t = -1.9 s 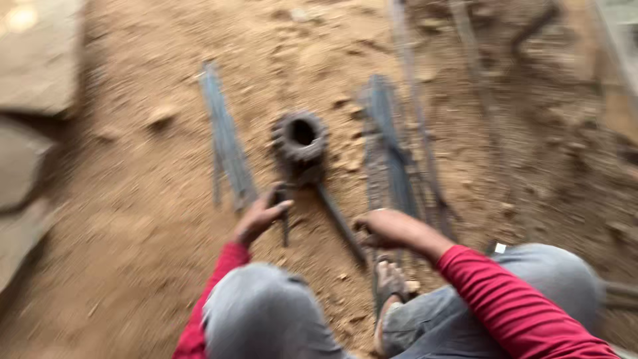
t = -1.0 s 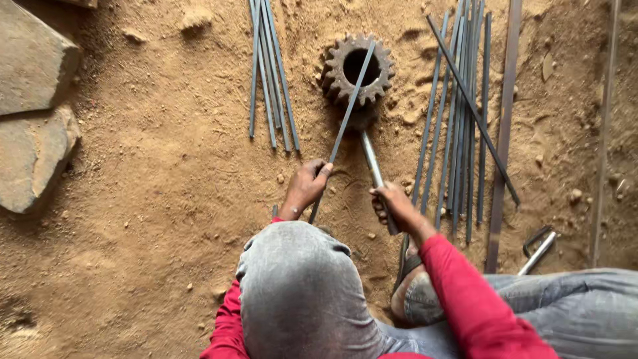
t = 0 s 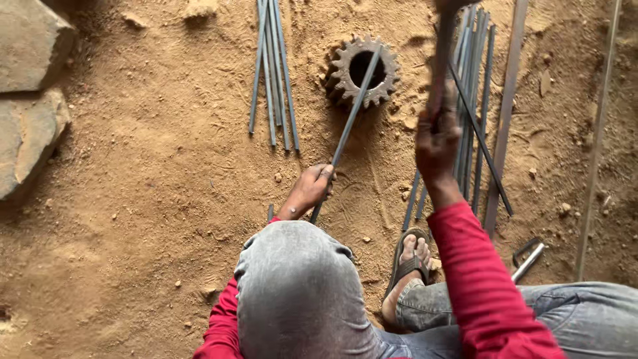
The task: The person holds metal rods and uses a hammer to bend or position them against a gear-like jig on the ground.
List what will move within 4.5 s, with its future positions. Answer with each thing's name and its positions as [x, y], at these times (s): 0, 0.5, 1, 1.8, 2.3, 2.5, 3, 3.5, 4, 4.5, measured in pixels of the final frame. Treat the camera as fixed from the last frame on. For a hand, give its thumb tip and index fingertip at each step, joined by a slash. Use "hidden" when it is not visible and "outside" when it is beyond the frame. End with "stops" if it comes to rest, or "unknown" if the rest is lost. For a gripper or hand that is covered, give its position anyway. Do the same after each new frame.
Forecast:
metal-handled hammer: [442, 55] [414, 58] [419, 68] [424, 55] [417, 86] [414, 81] [408, 77] [407, 83] [410, 62] [424, 68]
thin square steel rod: [346, 134] [347, 132] [350, 131] [357, 102] [355, 104] [363, 103] [322, 65] [348, 124] stops
left hand: [331, 167]/[334, 178] [330, 166]/[333, 177] [332, 166]/[341, 178] [335, 72]/[324, 72] [353, 126]/[355, 127] [360, 131]/[365, 127] [329, 60]/[338, 54] [337, 156]/[348, 161] [339, 161]/[338, 165] [341, 168]/[336, 160]
right hand: [426, 106]/[448, 76] [424, 103]/[425, 87] [420, 106]/[430, 81] [444, 92]/[438, 74] [432, 128]/[436, 103] [423, 114]/[431, 87] [418, 122]/[426, 96] [417, 127]/[422, 103] [422, 98]/[427, 72] [433, 101]/[444, 78]

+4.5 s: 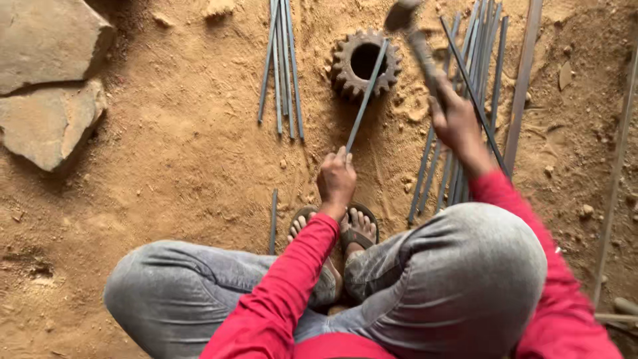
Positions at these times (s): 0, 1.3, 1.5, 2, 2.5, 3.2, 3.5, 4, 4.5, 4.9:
metal-handled hammer: [423, 58] [423, 25] [422, 39] [422, 62] [411, 85] [417, 103] [449, 89] [444, 83] [415, 107] [413, 110]
thin square steel rod: [360, 118] [358, 113] [355, 116] [356, 122] [380, 86] [378, 100] [371, 71] [369, 76] [367, 71] [381, 82]
left hand: [347, 159]/[343, 151] [349, 150]/[349, 147] [348, 145]/[350, 147] [347, 149]/[357, 150] [375, 114]/[395, 109] [373, 121]/[385, 118] [364, 92]/[365, 110] [357, 123]/[356, 142] [361, 109]/[362, 108] [369, 91]/[394, 91]
right hand: [430, 90]/[439, 67] [440, 63]/[445, 33] [441, 72]/[435, 47] [429, 101]/[438, 69] [420, 126]/[429, 100] [418, 137]/[422, 117] [440, 142]/[450, 123] [434, 121]/[438, 114] [420, 150]/[425, 145] [411, 149]/[424, 145]

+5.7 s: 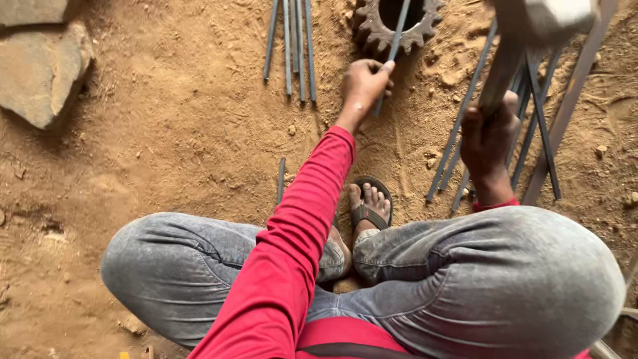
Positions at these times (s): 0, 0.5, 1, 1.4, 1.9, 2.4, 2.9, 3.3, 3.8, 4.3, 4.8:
metal-handled hammer: [506, 65] [461, 31] [442, 67] [444, 79] [449, 114] [448, 83] [474, 64] [488, 35] [464, 5] [449, 61] [453, 72]
thin square steel rod: [399, 35] [392, 48] [401, 33] [419, 47] [430, 65] [425, 74] [390, 69] [385, 89] [384, 83] [411, 62] [426, 64]
left hand: [389, 66]/[387, 75] [378, 101]/[377, 113] [392, 67]/[395, 67] [403, 37]/[428, 29] [406, 51]/[430, 47] [403, 58]/[420, 58] [385, 94]/[384, 106] [375, 121]/[373, 134] [369, 130]/[366, 142] [403, 74]/[415, 78] [405, 54]/[420, 41]
right hand: [471, 109]/[481, 109] [464, 75]/[463, 84] [439, 115]/[446, 118] [438, 120]/[442, 126] [437, 121]/[444, 126] [437, 122]/[444, 130] [461, 95]/[461, 97] [476, 76]/[475, 87] [474, 45]/[475, 62] [448, 103]/[457, 110] [447, 110]/[450, 120]

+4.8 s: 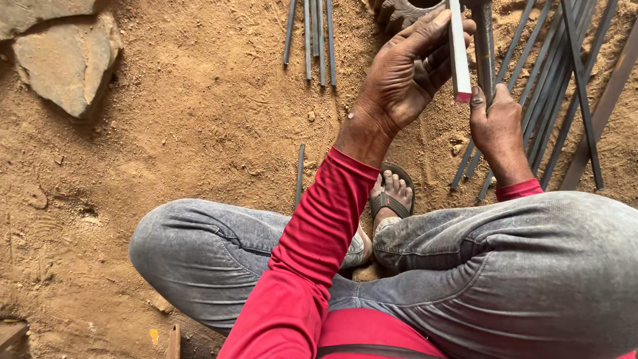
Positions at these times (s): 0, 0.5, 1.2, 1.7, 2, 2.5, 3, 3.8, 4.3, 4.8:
metal-handled hammer: [484, 48] [480, 48] [530, 3] outside [488, 23] [487, 48] [485, 55] [485, 56] [484, 50] [571, 25]
thin square steel rod: [457, 35] [424, 36] [407, 54] [405, 56] [411, 53] [457, 38] [449, 54] [444, 46] [412, 39] [411, 26]
left hand: [434, 24]/[451, 10] [416, 50]/[429, 51] [384, 113]/[392, 121] [382, 112]/[392, 123] [394, 88]/[414, 93] [438, 27]/[468, 15] [422, 37]/[449, 44] [422, 30]/[446, 29] [410, 43]/[426, 45] [389, 56]/[389, 83]
right hand: [478, 89]/[480, 101] [479, 89]/[490, 73] [501, 71]/[498, 76] [498, 29]/[495, 42] [483, 78]/[490, 86] [482, 105]/[488, 101] [480, 106]/[484, 105] [473, 100]/[481, 107] [479, 97]/[483, 104] [527, 70]/[531, 79]

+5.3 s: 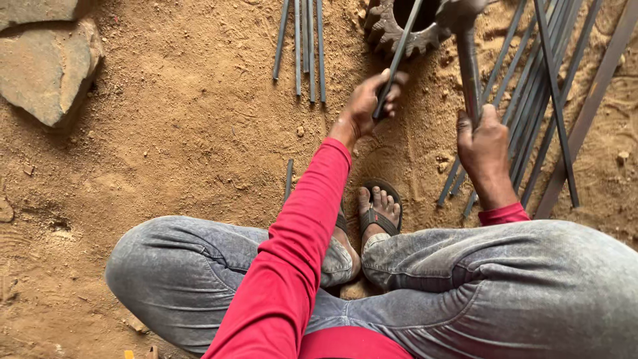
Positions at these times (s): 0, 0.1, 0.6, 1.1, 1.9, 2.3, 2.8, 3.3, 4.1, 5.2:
metal-handled hammer: [468, 62] [470, 65] [472, 73] [474, 79] [505, 63] [470, 69] [468, 71] [479, 89] [471, 80] [472, 36]
thin square steel rod: [402, 45] [406, 44] [451, 62] [455, 75] [408, 45] [405, 54] [423, 62] [448, 89] [400, 103] [388, 69]
left hand: [384, 70]/[403, 80] [390, 65]/[407, 64] [432, 66]/[468, 59] [432, 65]/[460, 74] [390, 77]/[390, 84] [387, 81]/[398, 97] [413, 53]/[425, 46] [423, 61]/[449, 62] [395, 85]/[404, 80] [364, 124]/[364, 124]
right hand: [468, 111]/[474, 116] [465, 117]/[472, 121] [462, 117]/[472, 124] [462, 113]/[471, 119] [484, 90]/[487, 102] [468, 118]/[470, 118] [465, 121]/[472, 122] [467, 125]/[473, 124] [465, 114]/[472, 120] [473, 89]/[473, 100]

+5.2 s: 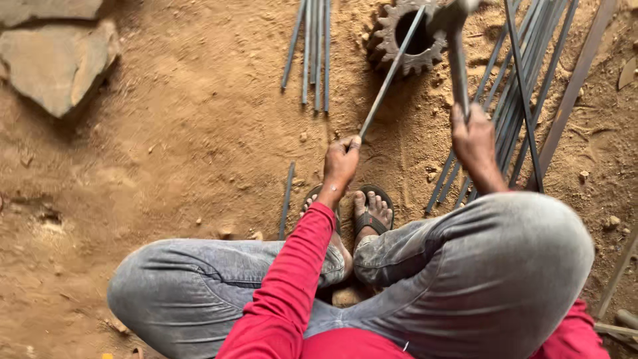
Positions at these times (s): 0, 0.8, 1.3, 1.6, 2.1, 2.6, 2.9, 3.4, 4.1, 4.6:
metal-handled hammer: [458, 65] [457, 87] [456, 99] [452, 97] [448, 92] [446, 102] [447, 100] [474, 84] [541, 74] [540, 73]
thin square steel rod: [385, 88] [129, 103] [138, 79] stops
thin square steel rod: [298, 22] [298, 22] [306, 10] outside [383, 84] [377, 118] [380, 120] [385, 119] [383, 112] [383, 110]
left hand: [360, 136]/[360, 136] [246, 96]/[251, 94] [305, 49]/[303, 47] [316, 5]/outside [367, 106]/[371, 107] [373, 122]/[378, 117] [376, 121]/[384, 123] [385, 118]/[392, 118] [378, 118]/[387, 118] [377, 116]/[379, 114]
right hand: [458, 110]/[458, 120] [459, 127]/[461, 141] [450, 142]/[457, 147] [451, 144]/[456, 148] [444, 137]/[447, 139] [437, 144]/[441, 148] [442, 142]/[444, 150] [472, 89]/[472, 99] [530, 82]/[524, 68] [526, 73]/[515, 80]

